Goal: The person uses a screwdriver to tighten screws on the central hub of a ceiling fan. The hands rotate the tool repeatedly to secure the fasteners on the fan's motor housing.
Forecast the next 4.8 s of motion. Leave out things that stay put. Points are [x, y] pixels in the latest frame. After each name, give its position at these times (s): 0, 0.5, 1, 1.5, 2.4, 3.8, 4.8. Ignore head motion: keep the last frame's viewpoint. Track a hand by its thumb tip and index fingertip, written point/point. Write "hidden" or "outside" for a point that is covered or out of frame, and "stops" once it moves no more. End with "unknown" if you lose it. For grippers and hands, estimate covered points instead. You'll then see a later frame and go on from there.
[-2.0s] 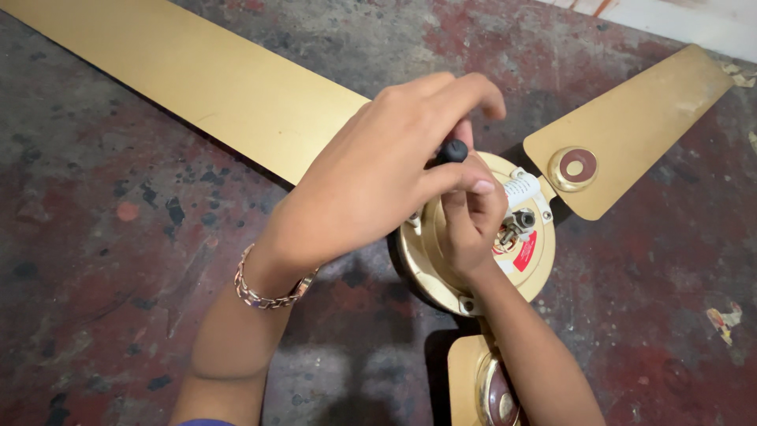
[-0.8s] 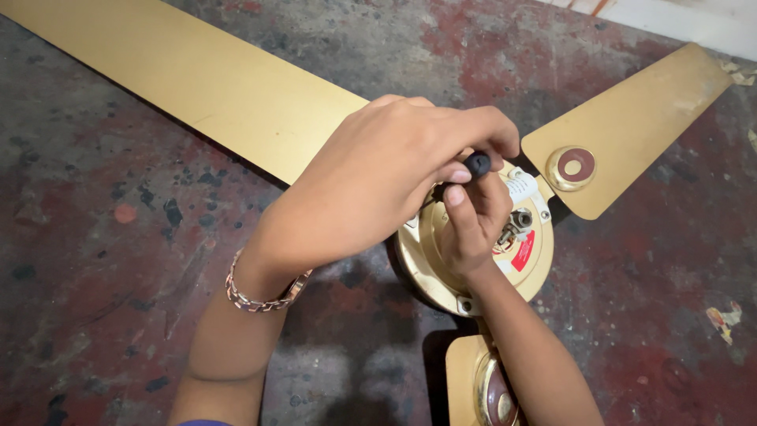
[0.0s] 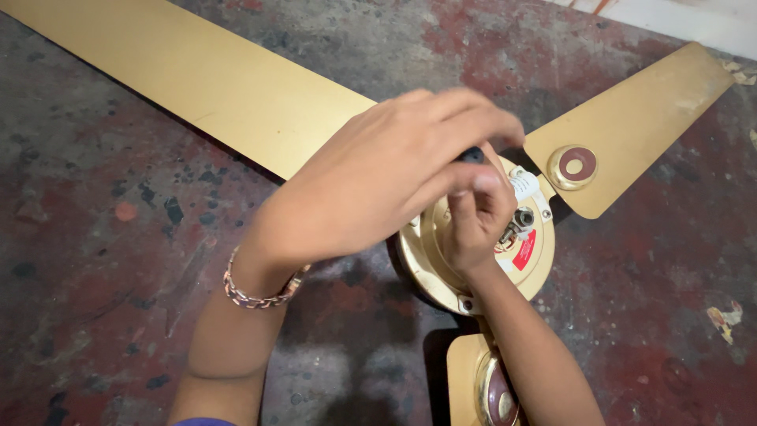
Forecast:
black-handled screwdriver: [466, 161] [466, 170] [468, 169] [473, 185] [453, 185] hidden [469, 161]
left hand: [490, 175]/[514, 133] [487, 186]/[521, 138] [477, 185]/[500, 139] [468, 176]/[504, 142] [468, 180]/[491, 159] [467, 172]/[490, 147] [467, 167]/[464, 139]
right hand: [460, 180]/[466, 139] [439, 193]/[451, 153] [431, 191]/[439, 173] [441, 184]/[454, 161] [471, 184]/[454, 166] [460, 176]/[448, 178] [445, 171]/[471, 176]

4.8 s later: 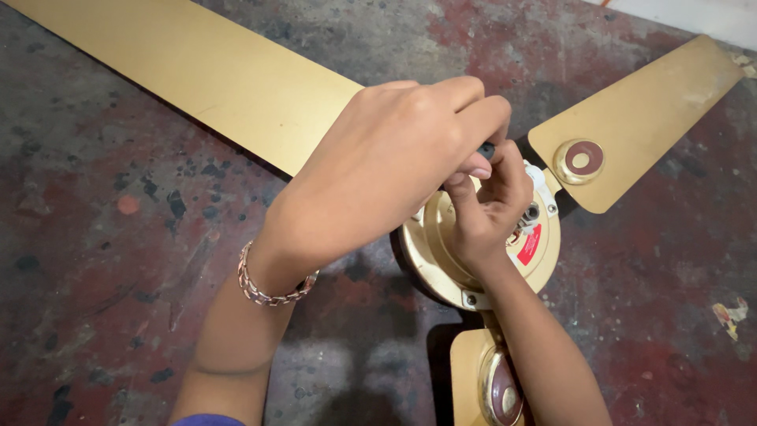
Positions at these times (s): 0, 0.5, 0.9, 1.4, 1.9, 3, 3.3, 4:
black-handled screwdriver: [475, 157] [451, 176] [452, 173] hidden hidden hidden hidden [516, 140]
left hand: [474, 164]/[471, 135] [472, 161]/[482, 143] [480, 171]/[459, 127] [465, 166]/[475, 149] [481, 167]/[470, 132] [474, 176]/[494, 165] [482, 181]/[503, 161] [543, 190]/[581, 118]
right hand: [451, 167]/[476, 173] [475, 167]/[456, 149] [467, 164]/[451, 161] [449, 170]/[463, 153] [442, 166]/[464, 162] [435, 168]/[466, 153] [444, 169]/[480, 143] [510, 161]/[531, 139]

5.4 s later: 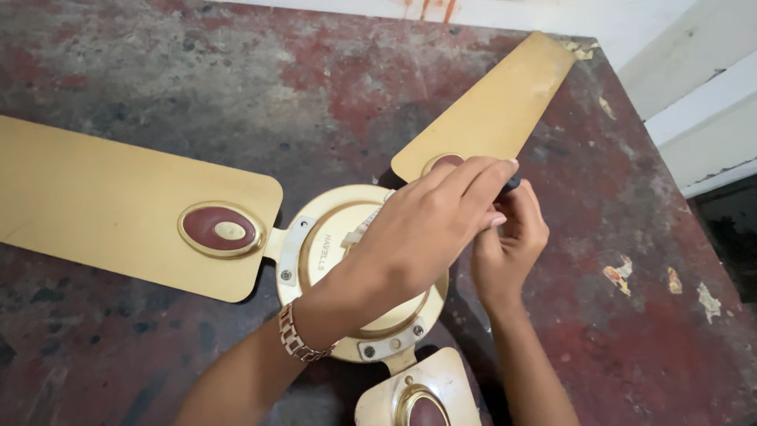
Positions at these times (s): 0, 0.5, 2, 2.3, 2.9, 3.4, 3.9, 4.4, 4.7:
black-handled screwdriver: [504, 189] [501, 192] [497, 192] [503, 193] [488, 198] hidden hidden hidden hidden
left hand: [496, 218]/[506, 168] [491, 213]/[504, 171] [494, 215]/[500, 173] [492, 214]/[507, 166] [491, 215]/[493, 171] [470, 202]/[480, 178] [469, 203]/[488, 167] [469, 196]/[485, 163] [467, 189]/[473, 178]
right hand: [489, 194]/[487, 185] [486, 199]/[485, 183] [483, 196]/[482, 184] [490, 193]/[487, 180] [481, 198]/[469, 188] [469, 196]/[461, 193] [466, 197]/[471, 184] [469, 192]/[474, 180] [476, 199]/[470, 189]

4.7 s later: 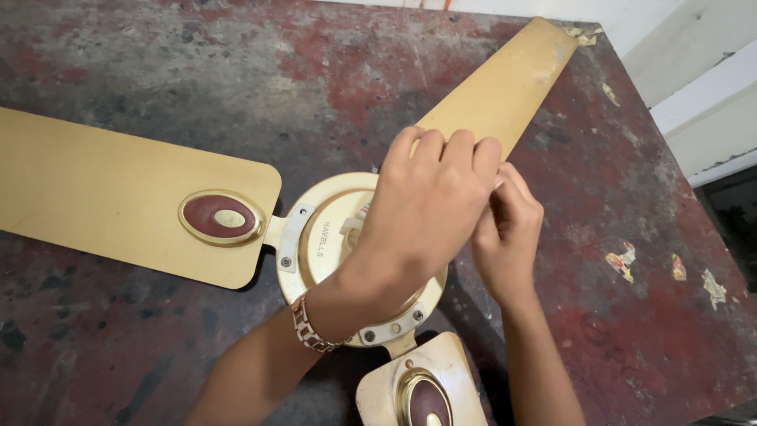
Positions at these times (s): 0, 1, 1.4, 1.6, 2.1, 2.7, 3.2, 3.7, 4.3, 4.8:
left hand: [470, 181]/[476, 169] [485, 226]/[502, 206] [481, 210]/[501, 192] [482, 210]/[502, 190] [488, 207]/[495, 192] [483, 201]/[493, 185] [486, 212]/[503, 173] [488, 231]/[501, 195] [480, 209]/[502, 181] [472, 202]/[486, 180]
right hand: [478, 191]/[472, 182] [471, 204]/[462, 200] [477, 194]/[464, 196] [488, 197]/[472, 197] [481, 201]/[467, 193] [478, 204]/[469, 199] [475, 195]/[469, 185] [469, 196]/[481, 191] [460, 198]/[480, 182] [478, 198]/[476, 186]

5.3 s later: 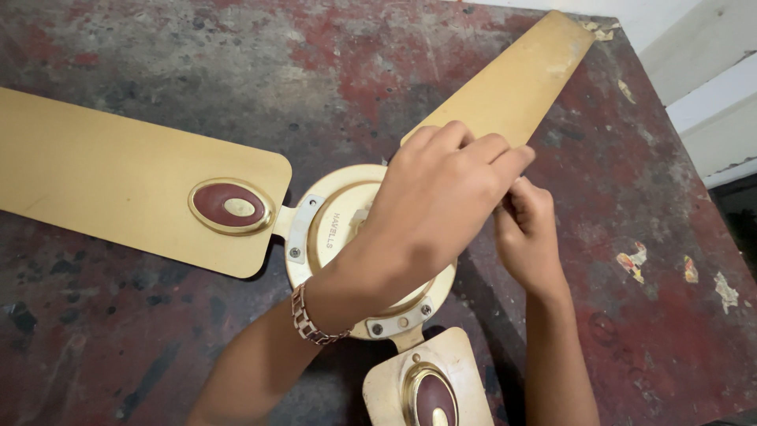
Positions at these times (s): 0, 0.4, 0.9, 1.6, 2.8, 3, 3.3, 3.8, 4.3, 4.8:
left hand: [496, 190]/[528, 148] [486, 181]/[499, 162] [516, 183]/[503, 167] [518, 175]/[507, 145] [515, 180]/[506, 145] [514, 181]/[506, 146] [516, 182]/[508, 152] [494, 181]/[512, 157] [484, 216]/[512, 180] [492, 202]/[524, 149]
right hand: [493, 198]/[483, 192] [488, 203]/[477, 188] [472, 202]/[472, 206] [478, 196]/[480, 186] [501, 200]/[497, 184] [500, 202]/[491, 196] [500, 211]/[490, 203] [493, 202]/[488, 187] [476, 193]/[488, 176] [472, 192]/[492, 178]

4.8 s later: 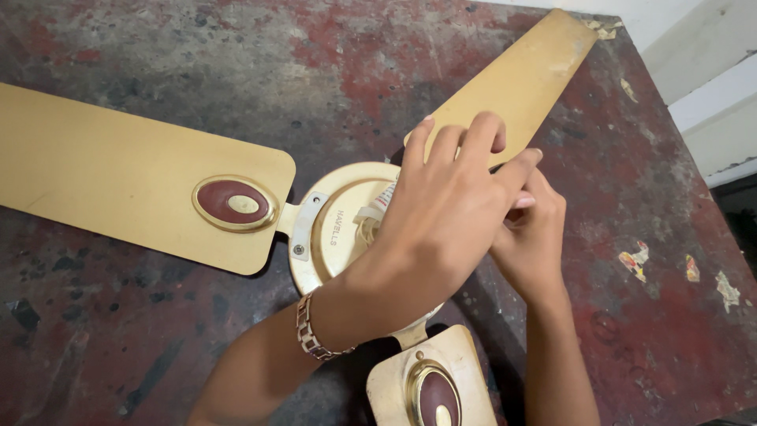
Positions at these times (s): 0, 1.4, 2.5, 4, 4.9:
black-handled screwdriver: hidden [475, 173] [477, 180] [488, 175] [499, 177]
left hand: [495, 201]/[528, 147] [501, 167]/[496, 142] [509, 165]/[512, 163] [493, 163]/[517, 154] [508, 175]/[501, 161]
right hand: [474, 190]/[494, 176] [464, 188]/[472, 162] [463, 185]/[487, 158] [474, 192]/[476, 168] [478, 192]/[483, 176]

